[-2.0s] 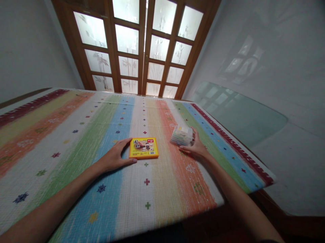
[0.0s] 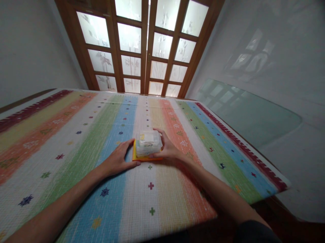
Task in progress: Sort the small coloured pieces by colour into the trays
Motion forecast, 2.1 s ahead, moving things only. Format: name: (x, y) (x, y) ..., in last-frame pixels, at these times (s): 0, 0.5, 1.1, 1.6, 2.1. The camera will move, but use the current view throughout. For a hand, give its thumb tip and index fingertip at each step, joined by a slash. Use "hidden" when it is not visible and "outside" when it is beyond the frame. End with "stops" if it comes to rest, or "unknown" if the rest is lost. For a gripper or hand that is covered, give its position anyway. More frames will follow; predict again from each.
clear plastic box: (149, 143) (148, 143) (150, 142) (173, 127) (188, 121)
flat yellow box: (147, 151) (147, 151) (149, 150) (171, 134) (186, 126)
left hand: (139, 162)/(137, 140) (139, 162)/(136, 140) (139, 161)/(135, 139) (138, 160)/(138, 145) (138, 160)/(138, 148)
right hand: (150, 160)/(152, 129) (151, 163)/(155, 126) (155, 162)/(156, 131) (171, 143)/(178, 124) (183, 134)/(192, 121)

